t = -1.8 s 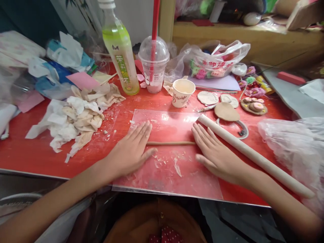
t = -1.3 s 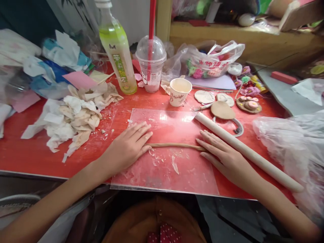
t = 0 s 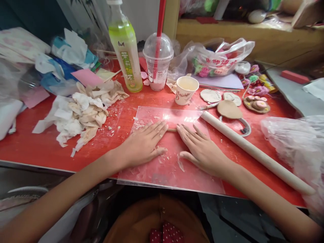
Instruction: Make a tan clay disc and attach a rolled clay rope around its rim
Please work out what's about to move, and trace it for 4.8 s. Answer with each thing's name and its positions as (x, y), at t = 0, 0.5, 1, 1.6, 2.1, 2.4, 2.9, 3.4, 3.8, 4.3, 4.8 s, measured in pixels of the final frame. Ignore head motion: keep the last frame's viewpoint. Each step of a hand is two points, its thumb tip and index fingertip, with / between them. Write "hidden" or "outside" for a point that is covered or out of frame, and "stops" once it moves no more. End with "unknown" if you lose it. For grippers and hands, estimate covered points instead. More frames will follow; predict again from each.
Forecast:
long tan clay rope: (172, 130) (171, 139) (171, 145) (167, 135) (167, 137) (166, 133) (169, 136) (168, 136) (169, 137) (161, 135) (151, 134)
left hand: (166, 155)/(167, 132) (163, 155)/(165, 133) (163, 169)/(166, 143) (154, 154)/(156, 132) (153, 157)/(157, 135) (153, 152)/(155, 129) (152, 148)/(153, 127) (151, 152)/(152, 128) (149, 147)/(148, 124) (187, 140)/(184, 135) (186, 138)/(180, 137)
right hand: (178, 160)/(179, 129) (181, 162)/(183, 131) (181, 178)/(178, 141) (181, 167)/(180, 133) (185, 171)/(177, 138) (183, 163)/(177, 132) (191, 156)/(187, 129) (190, 158)/(188, 129) (196, 147)/(195, 122) (193, 138)/(186, 136) (202, 128)/(196, 131)

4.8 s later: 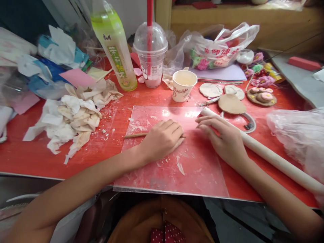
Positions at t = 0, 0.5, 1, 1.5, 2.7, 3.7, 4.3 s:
long tan clay rope: (148, 134) (158, 135) (155, 136) stops
short tan clay rope: hidden (189, 131) (185, 131) (168, 130) (166, 160) hidden hidden
left hand: (184, 138)/(179, 136) (141, 132)/(141, 127) (133, 139)/(131, 125) (137, 133)/(146, 126) (156, 190)/(166, 160) (166, 191)/(178, 163) (168, 195)/(184, 170)
right hand: (202, 126)/(196, 130) (198, 129)/(194, 130) (194, 131)/(190, 130) (164, 135)/(162, 128) (188, 140)/(180, 132) (193, 136)/(183, 130) (192, 136)/(183, 130)

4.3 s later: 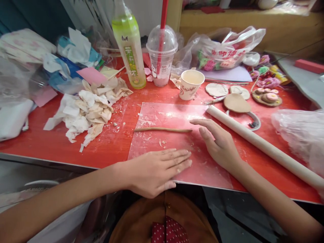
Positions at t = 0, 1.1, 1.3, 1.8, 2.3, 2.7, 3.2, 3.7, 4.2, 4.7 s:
short tan clay rope: hidden hidden (183, 154) (188, 143) (192, 150) (189, 146) (190, 160) (182, 159) (187, 155) (185, 153)
left hand: (177, 181)/(191, 161) (192, 182)/(203, 157) (182, 146)/(199, 138) (194, 149)/(190, 142) (196, 152)/(188, 148) (182, 170)/(192, 149) (178, 183)/(187, 155) (171, 159)/(173, 156) (195, 167)/(195, 145) (187, 159)/(184, 146)
right hand: (200, 129)/(191, 124) (208, 127)/(195, 122) (207, 128)/(195, 122) (214, 125)/(200, 122) (218, 120)/(202, 119) (219, 120)/(204, 120) (209, 126)/(196, 123) (193, 163)/(188, 160) (196, 152)/(185, 147) (189, 160)/(187, 141)

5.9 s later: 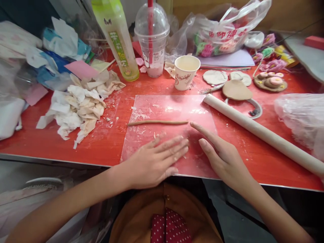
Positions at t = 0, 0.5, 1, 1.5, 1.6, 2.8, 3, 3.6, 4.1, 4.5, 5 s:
short tan clay rope: hidden hidden hidden (188, 160) (188, 160) (186, 155) (190, 155) (188, 151) (190, 154) (190, 152) (188, 150)
left hand: (175, 168)/(188, 147) (134, 138)/(135, 113) (136, 135)/(130, 112) (137, 135)/(129, 112) (138, 135)/(130, 112) (142, 137)/(134, 114) stops
right hand: (200, 141)/(194, 124) (164, 176)/(166, 147) (179, 181)/(183, 144) (183, 200)/(186, 153) (184, 203)/(186, 153) (187, 191)/(189, 144) (194, 191)/(194, 142) (187, 185)/(189, 143) (189, 194)/(192, 146) (191, 187)/(192, 144) (185, 175)/(188, 139)

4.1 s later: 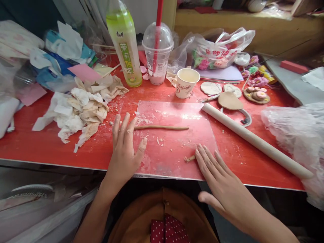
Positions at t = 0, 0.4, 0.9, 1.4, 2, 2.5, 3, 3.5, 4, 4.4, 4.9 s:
short tan clay rope: (192, 158) (192, 156) (190, 154) (188, 151) (195, 158) (202, 156) (190, 148) (185, 147) (185, 150) (189, 156) (194, 158)
right hand: (192, 196)/(194, 150) (193, 189)/(194, 148) (188, 178)/(191, 143) (185, 173)/(190, 136) (196, 198)/(199, 152) (181, 205)/(185, 155) (196, 179)/(196, 136) (184, 173)/(186, 139) (185, 178)/(187, 142) (185, 189)/(184, 149) (189, 200)/(187, 156)

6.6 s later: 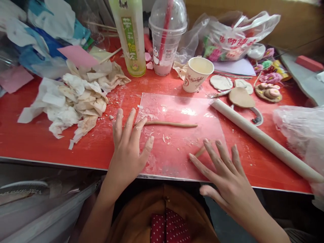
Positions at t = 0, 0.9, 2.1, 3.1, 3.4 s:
short tan clay rope: (200, 151) (194, 153) (195, 145) (196, 154) (209, 161)
right hand: (193, 185)/(189, 153) (198, 184)/(195, 141) (201, 175)/(200, 136) (196, 180)/(195, 136) (225, 173)/(218, 152)

